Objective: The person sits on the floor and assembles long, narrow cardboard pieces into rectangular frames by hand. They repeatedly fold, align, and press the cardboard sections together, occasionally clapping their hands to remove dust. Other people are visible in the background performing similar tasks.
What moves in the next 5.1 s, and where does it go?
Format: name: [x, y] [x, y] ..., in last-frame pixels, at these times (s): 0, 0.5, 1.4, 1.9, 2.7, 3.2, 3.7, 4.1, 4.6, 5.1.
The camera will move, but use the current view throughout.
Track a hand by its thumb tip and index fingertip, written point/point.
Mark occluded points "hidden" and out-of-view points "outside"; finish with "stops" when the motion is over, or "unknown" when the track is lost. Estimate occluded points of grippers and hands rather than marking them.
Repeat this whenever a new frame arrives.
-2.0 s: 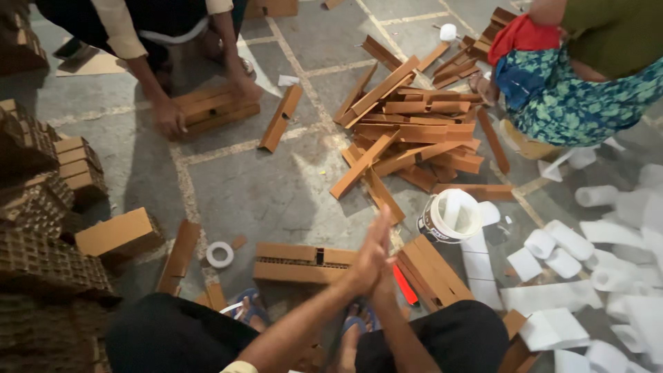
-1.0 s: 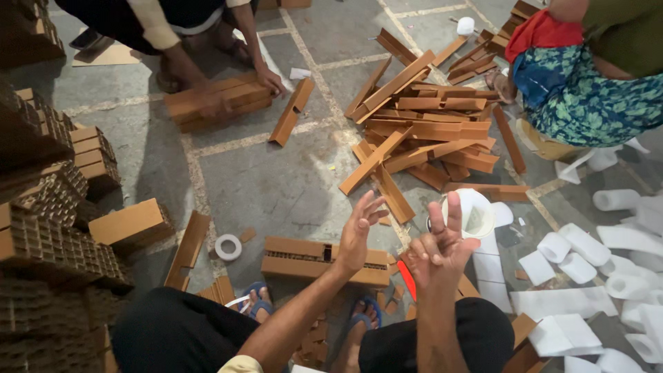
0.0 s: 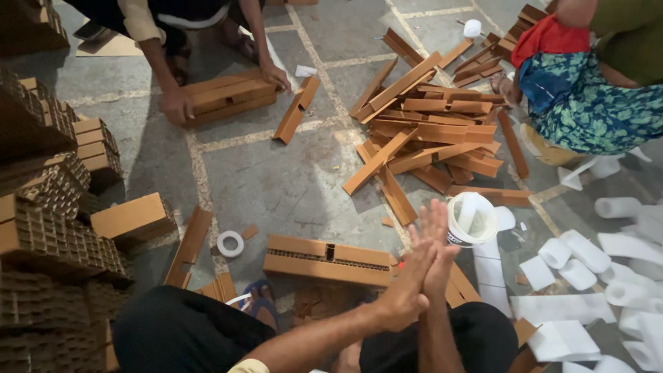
left hand: [423, 294]/[427, 242] [374, 242]/[379, 198] [381, 255]/[404, 206] [429, 310]/[431, 247] [410, 283]/[410, 230] [368, 239]/[376, 192] [413, 273]/[417, 265] [399, 264]/[411, 254] [407, 260]/[410, 256] [425, 282]/[435, 256]
right hand: [450, 250]/[437, 208] [386, 274]/[381, 241] [396, 248]/[392, 220] [444, 242]/[433, 214] [430, 262]/[427, 219] [378, 276]/[378, 236] [477, 225]/[491, 209] [489, 213]/[486, 203] [413, 238]/[416, 220] [458, 246]/[447, 220]

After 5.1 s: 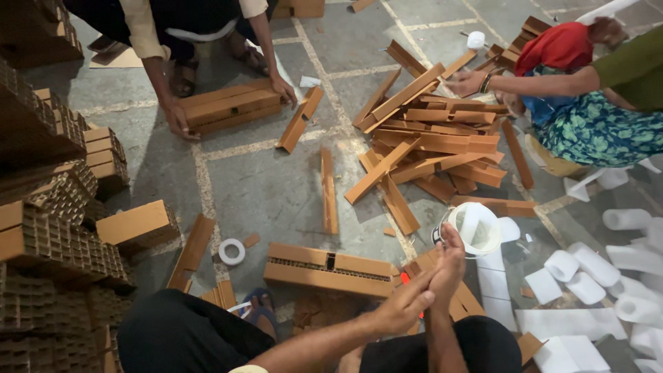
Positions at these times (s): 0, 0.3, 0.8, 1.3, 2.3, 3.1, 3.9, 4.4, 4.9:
left hand: [426, 289]/[436, 264] [398, 245]/[398, 221] [392, 238]/[384, 218] [380, 242]/[392, 234] [400, 272]/[397, 242] [411, 267]/[413, 234] [390, 256]/[392, 261] [322, 259]/[314, 230] [312, 292]/[323, 256]
right hand: [460, 253]/[449, 227] [419, 283]/[406, 238] [413, 278]/[398, 235] [366, 259]/[391, 235] [399, 260]/[409, 232] [418, 265]/[422, 240] [462, 264]/[462, 254] [344, 273]/[357, 237] [344, 300]/[348, 255]

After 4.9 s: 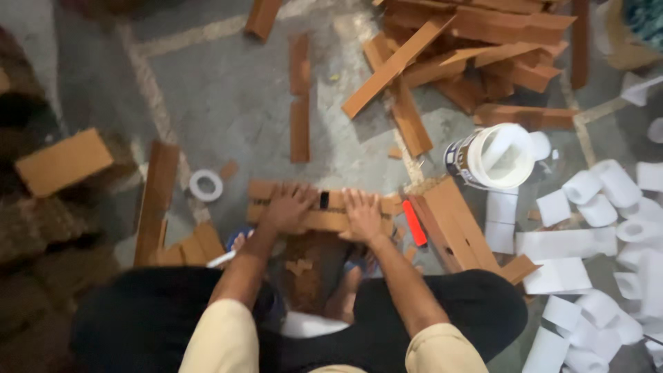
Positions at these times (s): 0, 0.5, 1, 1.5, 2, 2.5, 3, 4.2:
left hand: [305, 229]/[316, 189] [313, 230]/[316, 188] [267, 177]/[258, 173] [265, 176]/[253, 171] [325, 238]/[327, 192] [321, 233]/[324, 189] [329, 233]/[328, 189] [274, 181]/[268, 182]
right hand: [340, 234]/[346, 186] [338, 234]/[352, 191] [399, 187]/[400, 186] [401, 191]/[403, 189] [343, 241]/[355, 194] [349, 236]/[356, 192] [346, 236]/[360, 191] [352, 233]/[364, 190]

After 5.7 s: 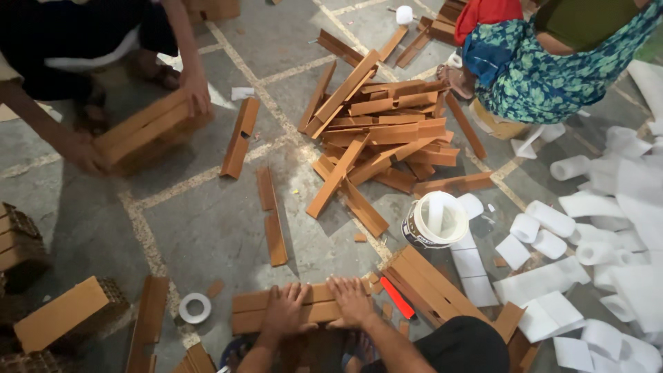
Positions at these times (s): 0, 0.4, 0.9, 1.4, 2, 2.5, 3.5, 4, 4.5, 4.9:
left hand: [317, 328]/[306, 283] [317, 328]/[304, 286] [314, 313]/[303, 282] [255, 293]/[241, 281] [290, 291]/[266, 269] [335, 300]/[315, 276] [285, 293]/[262, 273] [323, 311]/[308, 282] [255, 340]/[256, 288] [256, 338]/[255, 291]
right hand: [332, 327]/[331, 278] [344, 327]/[342, 278] [325, 325]/[321, 278] [325, 329]/[321, 280] [328, 328]/[324, 280] [325, 328]/[321, 286] [322, 331]/[320, 282] [323, 328]/[322, 279] [339, 326]/[338, 278] [333, 319]/[339, 277]

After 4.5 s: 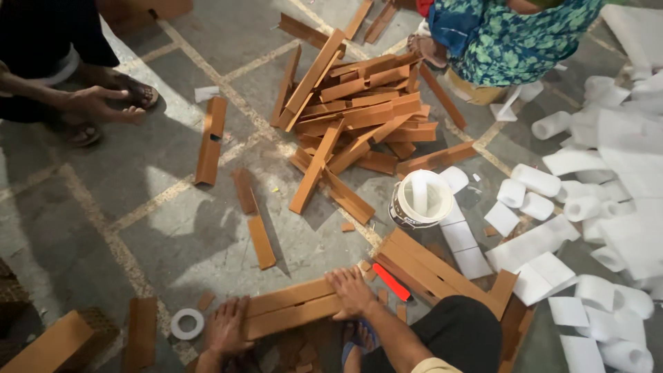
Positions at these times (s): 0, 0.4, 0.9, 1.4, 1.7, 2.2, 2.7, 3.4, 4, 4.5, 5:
left hand: [252, 344]/[246, 293] [253, 342]/[246, 296] [229, 300]/[221, 302] [244, 303]/[227, 301] [281, 299]/[264, 284] [284, 299]/[269, 292] [231, 308]/[223, 311] [237, 302]/[219, 306] [241, 304]/[222, 304] [258, 307]/[239, 293] [294, 335]/[279, 292]
right hand: [335, 318]/[329, 271] [328, 312]/[329, 269] [350, 259]/[355, 257] [348, 269]/[361, 264] [312, 287]/[321, 266] [312, 290]/[318, 274] [348, 275]/[365, 261] [347, 277]/[363, 270] [342, 282]/[362, 268] [341, 275]/[360, 256] [354, 280]/[355, 282]

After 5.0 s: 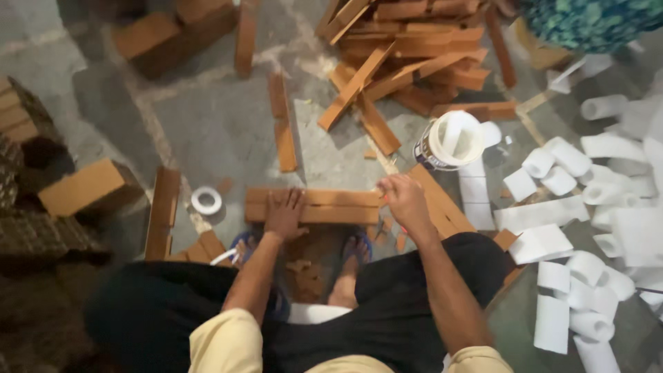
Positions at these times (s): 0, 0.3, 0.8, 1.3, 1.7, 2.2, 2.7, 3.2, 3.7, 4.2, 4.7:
long notched brown cardboard block: [313, 205] [304, 203] [313, 209] [334, 200] [323, 129] [64, 172] outside hidden hidden hidden hidden
left hand: [307, 235]/[302, 195] [314, 222]/[318, 194] [315, 230]/[324, 189] [339, 183]/[339, 161] [286, 142]/[295, 102] [105, 289]/[115, 232] outside outside outside outside [65, 313]/[65, 322]
right hand: [381, 184]/[381, 188] [351, 189]/[361, 190] [346, 186]/[347, 172] [360, 169]/[385, 143] [342, 205]/[358, 152] [298, 237]/[260, 165] [222, 292]/[182, 251] [218, 269]/[184, 241] [231, 305]/[200, 264] [236, 295]/[208, 263] [239, 283]/[221, 248]

